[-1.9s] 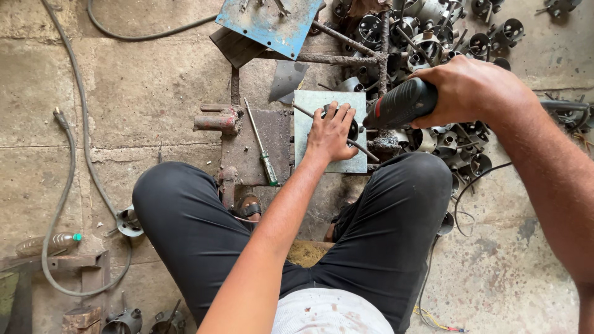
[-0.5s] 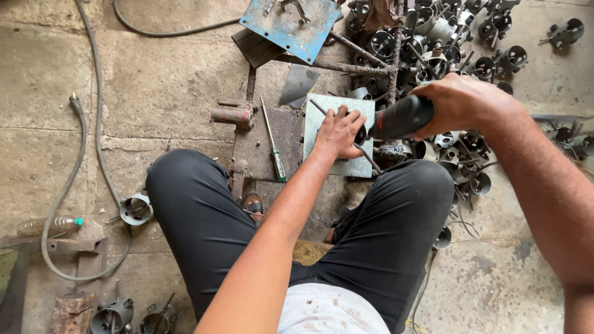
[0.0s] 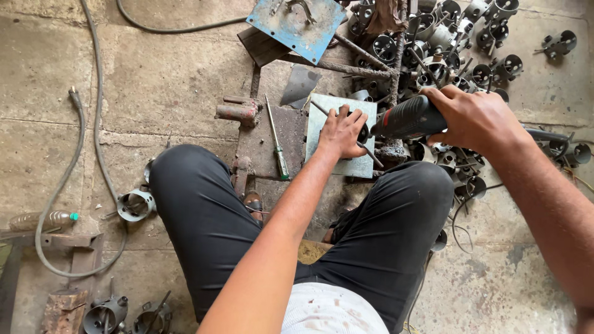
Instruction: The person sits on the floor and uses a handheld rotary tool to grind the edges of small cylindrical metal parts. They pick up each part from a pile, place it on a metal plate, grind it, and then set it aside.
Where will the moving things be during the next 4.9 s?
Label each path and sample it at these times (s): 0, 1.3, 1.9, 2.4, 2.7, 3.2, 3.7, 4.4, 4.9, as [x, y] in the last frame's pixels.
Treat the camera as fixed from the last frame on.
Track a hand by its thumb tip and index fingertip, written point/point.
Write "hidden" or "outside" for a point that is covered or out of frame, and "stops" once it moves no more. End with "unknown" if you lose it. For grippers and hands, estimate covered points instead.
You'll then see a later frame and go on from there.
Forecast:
black power drill with red band: [409, 118] [410, 118] [459, 121] [456, 181] [460, 183] [458, 188] [452, 180] [426, 165] [423, 123]
left hand: [363, 153]/[362, 115] [364, 153]/[365, 114] [361, 154]/[366, 110] [360, 151]/[356, 113] [360, 153]/[358, 112] [367, 147]/[351, 102] [357, 160]/[360, 116] stops
right hand: [430, 146]/[425, 88] [428, 140]/[426, 106] [479, 154]/[477, 108] [452, 210]/[485, 184] [453, 211]/[485, 189] [451, 216]/[484, 188] [455, 208]/[480, 172] [435, 192]/[452, 151] [436, 148]/[441, 117]

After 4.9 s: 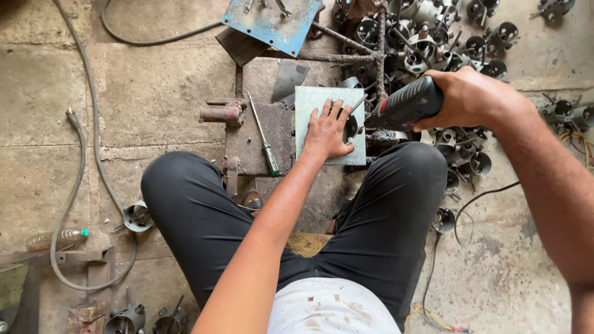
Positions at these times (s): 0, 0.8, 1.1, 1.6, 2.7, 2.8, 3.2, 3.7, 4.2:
black power drill with red band: [407, 104] [405, 107] [404, 106] [400, 109] [395, 104] [395, 105] [394, 108] stops
right hand: [421, 128]/[425, 96] [423, 127]/[416, 90] [425, 127]/[413, 91] [418, 130]/[405, 91] [415, 129]/[409, 92] [415, 132]/[402, 81] [433, 122]/[408, 70] [412, 132]/[410, 94] [411, 135]/[405, 97]

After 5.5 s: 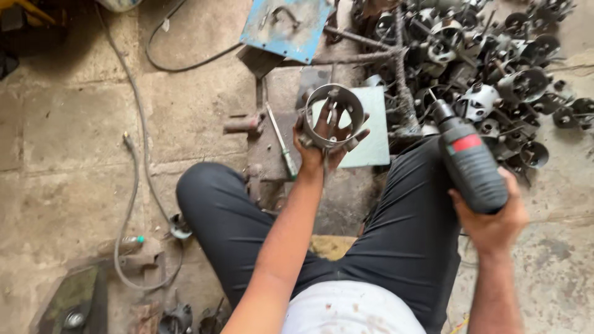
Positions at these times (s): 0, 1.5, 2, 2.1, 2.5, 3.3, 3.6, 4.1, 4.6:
black power drill with red band: [471, 162] hidden hidden hidden hidden [488, 167] [474, 158] [477, 168] [440, 153]
dark metal cylinder with rod: [333, 117] hidden [120, 226] [120, 226] [120, 226] hidden hidden hidden hidden
light metal cylinder with rod: [180, 226] [180, 226] [180, 226] [180, 226] [157, 225] [130, 136] [348, 109] [366, 121] [348, 124]
left hand: [293, 119]/[332, 95] [196, 168]/[178, 165] [217, 230]/[206, 223] [216, 228]/[206, 223] [198, 226]/[187, 225] [118, 165]/[106, 167] [310, 100]/[298, 92] [342, 96]/[338, 93] [368, 143]/[357, 99]
right hand: [451, 187]/[497, 172] [412, 182]/[444, 163] unknown

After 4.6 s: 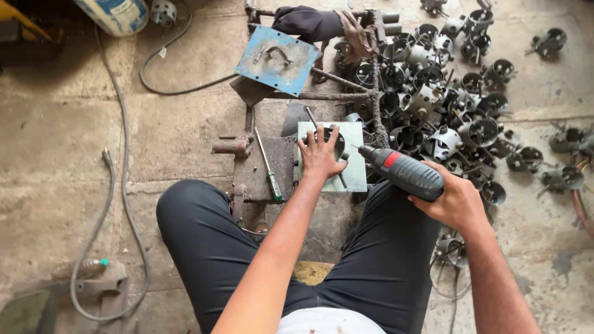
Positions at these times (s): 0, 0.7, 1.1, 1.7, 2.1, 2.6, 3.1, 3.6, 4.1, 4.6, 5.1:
black power drill with red band: [405, 173] [399, 173] [392, 158] [382, 131] [378, 130] [379, 131] [374, 130] [371, 135] [374, 141] stops
right hand: [412, 199]/[424, 160] [412, 200]/[413, 160] [413, 184]/[407, 145] [399, 146]/[393, 122] [397, 146]/[389, 120] [403, 146]/[387, 119] [400, 144]/[380, 119] [395, 151]/[377, 123] [393, 160]/[382, 124] [408, 156]/[387, 117] [391, 161]/[385, 127]

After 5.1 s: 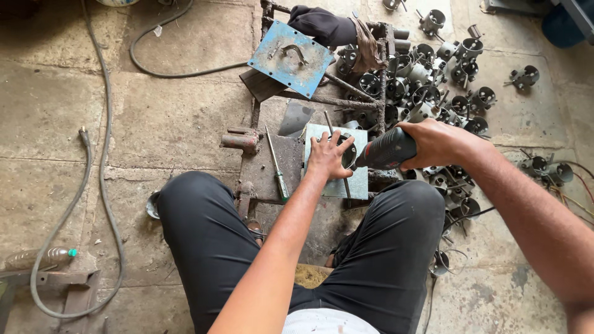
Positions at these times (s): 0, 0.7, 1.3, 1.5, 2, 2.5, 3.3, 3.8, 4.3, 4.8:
black power drill with red band: [388, 150] [391, 149] [434, 183] [433, 184] [412, 181] [414, 180] [397, 142] [394, 140] [392, 140] [388, 141]
left hand: [348, 175]/[352, 137] [350, 175]/[353, 138] [354, 172]/[355, 132] [358, 168]/[346, 130] [354, 170]/[345, 133] stops
right hand: [405, 172]/[399, 138] [408, 171]/[402, 141] [442, 209]/[445, 170] [437, 213]/[455, 174] [421, 206]/[432, 168] [424, 207]/[433, 169] [415, 161]/[408, 134] [413, 159]/[406, 130] [414, 159]/[398, 127] [411, 158]/[394, 127]

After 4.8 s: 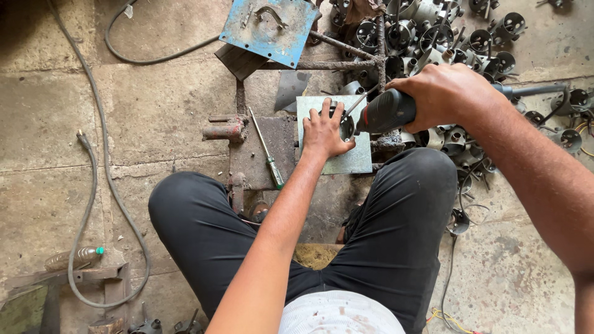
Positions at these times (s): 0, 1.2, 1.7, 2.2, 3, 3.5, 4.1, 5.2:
black power drill with red band: [385, 112] [390, 112] [386, 110] [384, 109] [414, 111] [443, 158] [429, 150] [412, 108]
left hand: [352, 144]/[338, 103] [352, 141]/[342, 99] [353, 140]/[345, 97] [352, 140]/[345, 100] [351, 141]/[346, 100] [353, 142]/[343, 99] [351, 150]/[352, 103] [353, 149]/[350, 107]
right hand: [413, 130]/[392, 94] [417, 134]/[397, 76] [404, 134]/[398, 88] [404, 133]/[403, 100] [434, 143]/[431, 108] [436, 191]/[466, 155] [437, 177]/[453, 137] [424, 135]/[418, 97]

